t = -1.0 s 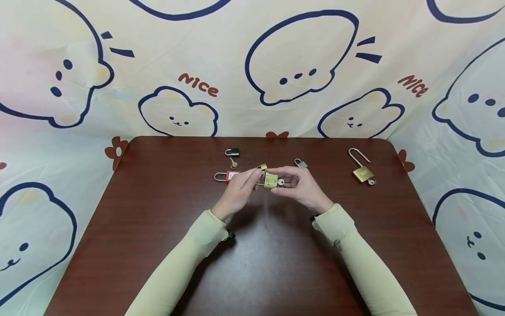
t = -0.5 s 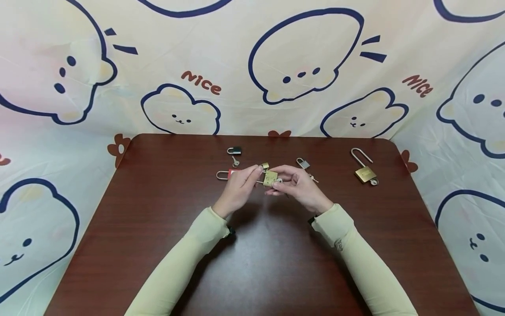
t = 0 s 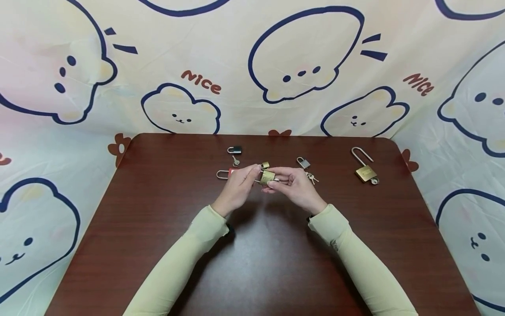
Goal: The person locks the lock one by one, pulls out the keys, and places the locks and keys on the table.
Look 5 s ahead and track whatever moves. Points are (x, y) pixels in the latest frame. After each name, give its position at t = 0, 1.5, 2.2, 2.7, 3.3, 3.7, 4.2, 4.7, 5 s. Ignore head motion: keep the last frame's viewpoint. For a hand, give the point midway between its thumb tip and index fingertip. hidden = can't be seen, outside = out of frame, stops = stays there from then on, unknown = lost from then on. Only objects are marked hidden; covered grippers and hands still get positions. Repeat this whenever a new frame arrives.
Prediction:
medium brass padlock: (267, 177) (271, 174) (268, 174) (269, 173) (248, 163) (245, 161) (253, 164) (256, 167) (256, 168)
bunch of small silver keys: (277, 179) hidden hidden (277, 177) (291, 166) (286, 168) (275, 178) (265, 193) (269, 201)
left hand: (255, 173) (263, 176) (261, 174) (261, 174) (242, 166) (239, 164) (247, 167) (250, 169) (250, 170)
right hand: (260, 179) (265, 177) (270, 179) (271, 178) (288, 168) (282, 171) (272, 179) (263, 192) (261, 197)

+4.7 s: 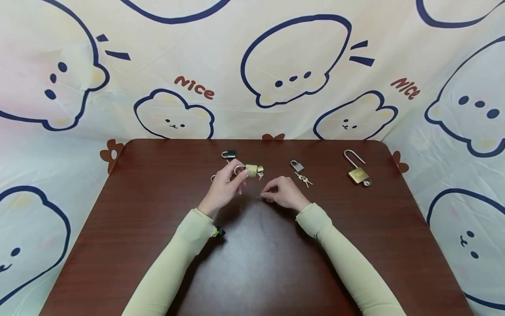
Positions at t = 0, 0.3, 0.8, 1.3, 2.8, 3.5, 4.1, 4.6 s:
medium brass padlock: (249, 170) (250, 172) (254, 174) (261, 181) (264, 196) stops
left hand: (244, 172) (244, 174) (247, 176) (254, 181) (253, 201) (254, 202) (259, 206) (259, 205)
right hand: (257, 195) (255, 201) (258, 175) (260, 178) (263, 193) (301, 166) (349, 172) (351, 173)

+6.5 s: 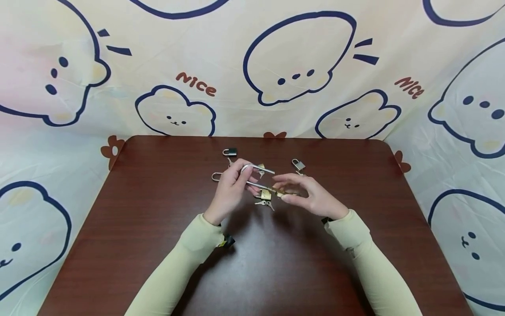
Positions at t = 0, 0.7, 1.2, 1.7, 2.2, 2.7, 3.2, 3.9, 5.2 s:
large long-shackle brass padlock: (273, 187) (277, 190) (277, 192) (273, 196) (268, 195) (270, 195) (266, 189) (266, 185) (255, 187)
silver key of the large padlock: hidden hidden hidden hidden hidden hidden hidden (283, 187) (335, 183)
left hand: (249, 169) (252, 175) (252, 183) (252, 187) (249, 187) (251, 185) (244, 180) (242, 178) (231, 180)
right hand: (272, 189) (272, 189) (268, 191) (264, 196) (259, 196) (261, 193) (267, 188) (277, 192) (331, 178)

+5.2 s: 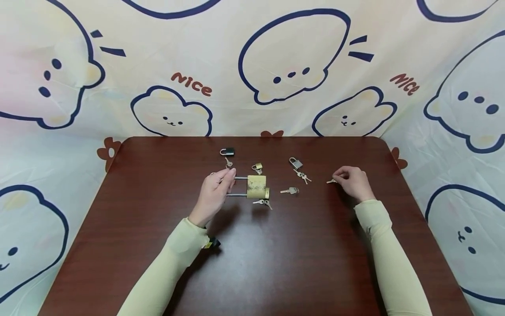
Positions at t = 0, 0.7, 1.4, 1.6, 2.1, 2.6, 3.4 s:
large long-shackle brass padlock: (252, 186) (256, 187) (265, 184) (275, 176) (315, 164) (337, 165) (336, 172)
left hand: (228, 179) (233, 179) (244, 176) (251, 172) (282, 168) (304, 172) (315, 180)
right hand: (329, 176) (297, 171) (262, 183) (273, 176) (314, 165) (335, 168) (334, 172)

